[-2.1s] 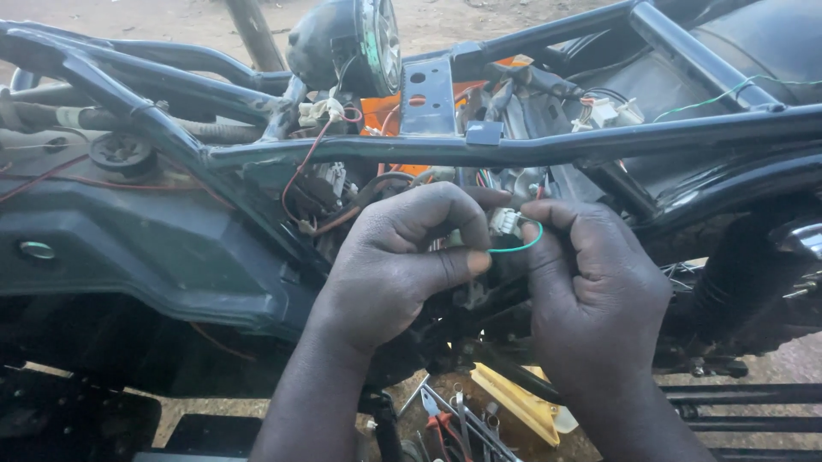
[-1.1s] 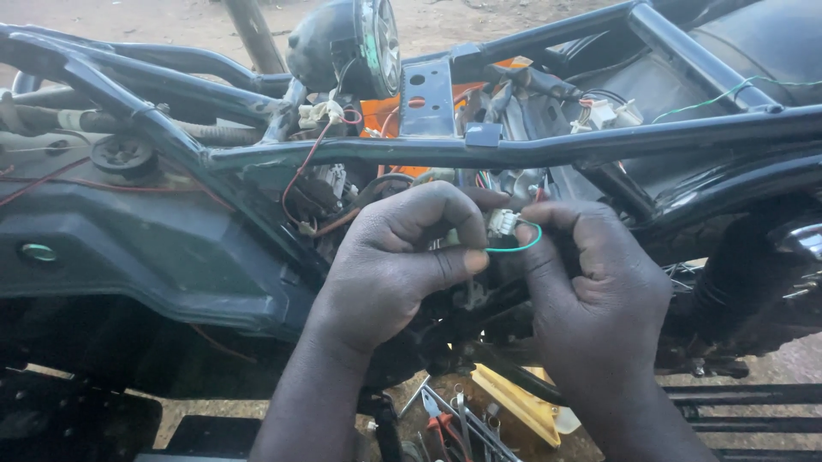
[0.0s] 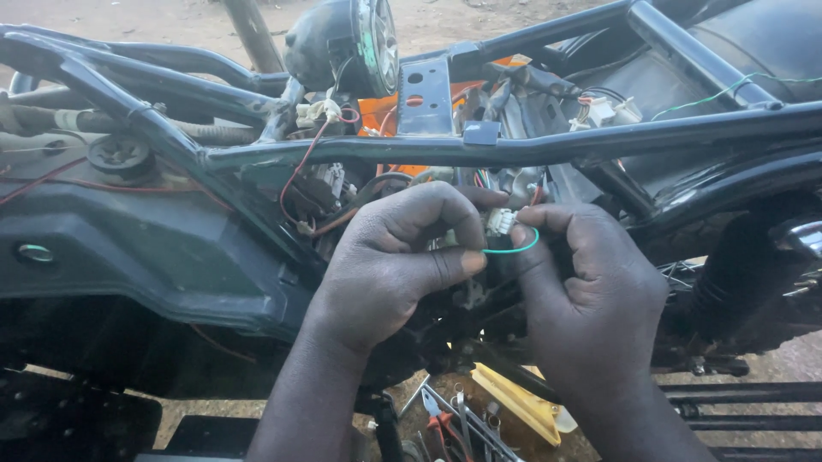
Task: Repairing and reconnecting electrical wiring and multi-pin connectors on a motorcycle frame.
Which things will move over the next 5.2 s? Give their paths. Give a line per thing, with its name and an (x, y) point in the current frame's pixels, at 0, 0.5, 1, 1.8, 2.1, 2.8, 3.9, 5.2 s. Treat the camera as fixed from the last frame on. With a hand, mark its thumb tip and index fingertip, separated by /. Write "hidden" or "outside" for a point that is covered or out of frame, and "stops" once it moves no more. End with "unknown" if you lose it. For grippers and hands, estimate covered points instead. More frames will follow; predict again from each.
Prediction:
short green jumper wire: (521, 249) (499, 237) (470, 254) (532, 218) (529, 215) (562, 201) (505, 223) (497, 236)
wide white multi-pin connector: hidden (477, 219) (477, 219) (477, 219) (476, 222) (419, 199) (447, 207) (457, 217)
small white square connector: (501, 221) hidden hidden (521, 219) stops
left hand: (485, 264)/(473, 251) (468, 249)/(451, 235) (475, 267)/(467, 246) (456, 252)/(466, 192) (479, 243)/(492, 199) (426, 203)/(421, 204) (479, 233)/(468, 163) (473, 239)/(482, 191)
right hand: (523, 226)/(525, 220) (532, 236)/(530, 226) (486, 259)/(483, 263) (548, 225)/(534, 231) (547, 220)/(531, 225) (589, 202)/(557, 208) (526, 235)/(497, 227) (518, 244)/(502, 243)

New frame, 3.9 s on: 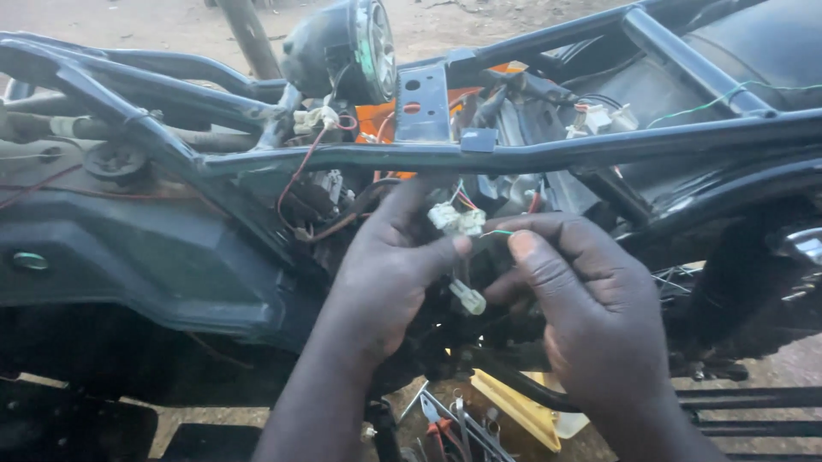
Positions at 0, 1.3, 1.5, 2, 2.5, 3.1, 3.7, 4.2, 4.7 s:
short green jumper wire: (502, 232) (494, 246) (454, 264) (473, 249) (499, 233) (525, 218) (517, 224) (504, 226) (502, 224)
wide white multi-pin connector: (444, 217) (455, 226) (456, 226) (466, 223) (467, 211) (478, 219) stops
left hand: (476, 243)/(466, 172) (471, 248)/(480, 200) (462, 249)/(482, 195) (477, 238)/(489, 195) (459, 230)/(466, 195) (466, 230)/(488, 203) stops
right hand: (524, 245)/(494, 236) (516, 255)/(500, 253) (477, 273)/(455, 256) (492, 252)/(475, 245) (455, 289)/(448, 290) (540, 230)/(527, 217) (533, 229)/(520, 220) (521, 229)/(511, 216) (515, 226)/(506, 217)

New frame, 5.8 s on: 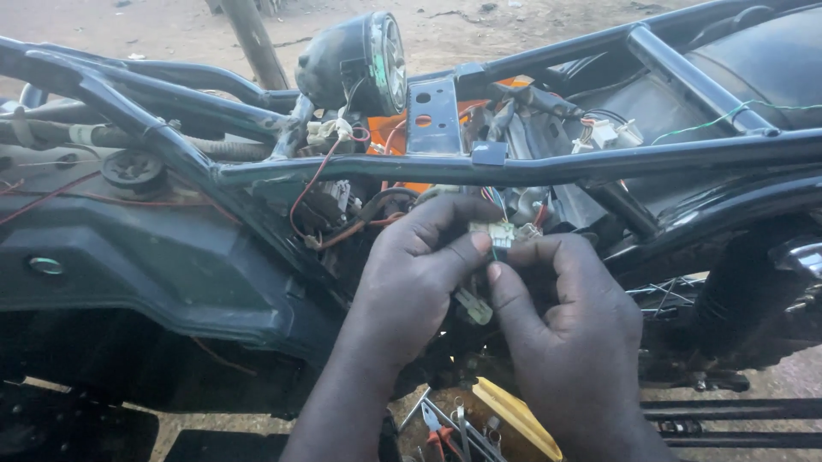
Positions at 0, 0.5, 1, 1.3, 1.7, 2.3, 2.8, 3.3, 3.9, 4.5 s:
short green jumper wire: (495, 254) (499, 255) (495, 252) (499, 251) (504, 248) (512, 255) (506, 246) (516, 242) (533, 237) (512, 255)
wide white multi-pin connector: (493, 235) (496, 236) (492, 231) (492, 235) (498, 233) (492, 230) (493, 230) (487, 230) (506, 214) (494, 227)
left hand: (487, 240)/(501, 222) (491, 250)/(483, 221) (486, 245)/(491, 214) (492, 256)/(502, 219) (489, 257)/(498, 220) (495, 251)/(491, 227) (487, 250)/(491, 220) (491, 254)/(489, 220) (501, 231)/(499, 207) (490, 247)/(485, 213)
right hand: (497, 270)/(509, 264) (504, 267)/(507, 275) (494, 274)/(492, 274) (500, 266)/(499, 268) (508, 257)/(506, 258) (514, 263)/(510, 251) (512, 258)/(510, 249) (522, 248)/(521, 240) (543, 248)/(539, 227) (535, 246)/(530, 227)

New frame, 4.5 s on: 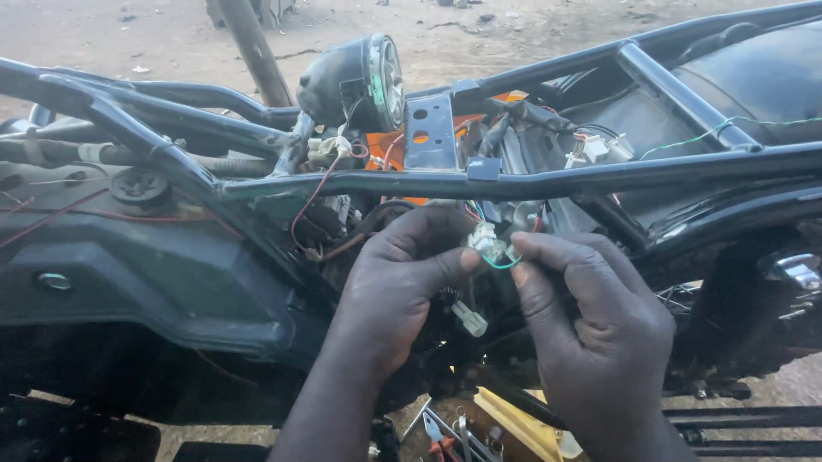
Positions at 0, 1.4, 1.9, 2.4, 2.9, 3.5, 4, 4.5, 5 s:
short green jumper wire: (501, 267) (497, 293) (494, 286) (492, 281) (499, 287) (508, 294) (510, 291) (514, 264) (523, 280)
wide white multi-pin connector: (484, 239) (479, 238) (482, 231) (484, 230) (497, 233) (507, 241) (501, 235) stops
left hand: (480, 259)/(476, 225) (479, 253)/(460, 225) (475, 245)/(458, 222) (472, 241)/(459, 217) (487, 245)/(478, 234) (498, 255)/(510, 222) (494, 257)/(494, 216) (497, 253)/(489, 219) (495, 249)/(488, 216)
right hand: (523, 259)/(518, 239) (528, 271)/(523, 268) (516, 271)/(517, 262) (523, 267)/(513, 283) (520, 266)/(498, 267) (527, 273)/(506, 288) (523, 276)/(510, 286) (534, 275)/(515, 292) (596, 252)/(570, 247)

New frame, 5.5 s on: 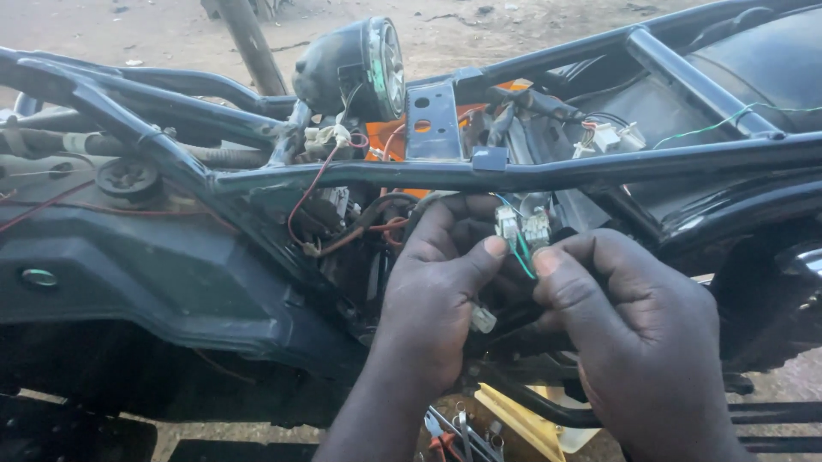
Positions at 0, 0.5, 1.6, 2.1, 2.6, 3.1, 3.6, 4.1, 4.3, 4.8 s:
short green jumper wire: (528, 272) (518, 283) (518, 264) (519, 267) (518, 284) (517, 285) (521, 284) (521, 283) (523, 272) (522, 281)
right hand: (555, 260)/(541, 286) (537, 275)/(538, 291) (527, 283)/(533, 304) (532, 278)/(528, 292) (533, 276)/(529, 294) (535, 276)/(528, 293) (540, 265)/(537, 291) (535, 267)/(536, 300) (533, 273)/(537, 296) (542, 263)/(543, 265)

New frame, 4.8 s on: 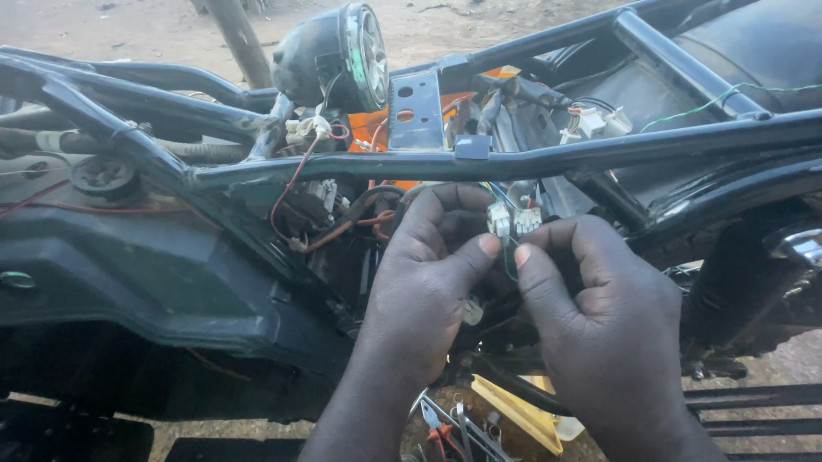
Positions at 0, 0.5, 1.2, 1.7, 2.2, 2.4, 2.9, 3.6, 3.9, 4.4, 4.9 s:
short green jumper wire: (509, 272) (509, 269) (515, 270) (519, 257) (527, 263) (531, 265) (538, 271) (525, 268) (514, 265) (466, 266) (492, 257)
wide white multi-pin connector: (498, 218) (500, 217) (503, 214) (499, 220) (502, 220) (503, 220) (501, 223) (493, 221) (491, 226) (464, 237) (481, 223)
left hand: (498, 240)/(491, 206) (501, 241)/(491, 207) (506, 233)/(506, 193) (501, 235)/(504, 205) (498, 239)/(506, 204) (504, 236)/(507, 204) (500, 236)/(498, 201) (493, 235)/(488, 198) (488, 243)/(477, 203) (461, 254)/(452, 215) (478, 244)/(466, 210)
right hand: (529, 254)/(530, 256) (524, 257)/(520, 251) (536, 255)/(519, 250) (570, 272)/(562, 266) (589, 272)/(571, 261) (581, 309)/(572, 295) (737, 261)/(704, 304) (561, 246)/(532, 258) (546, 249)/(528, 241) (473, 301)/(466, 288) (512, 267)/(509, 267)

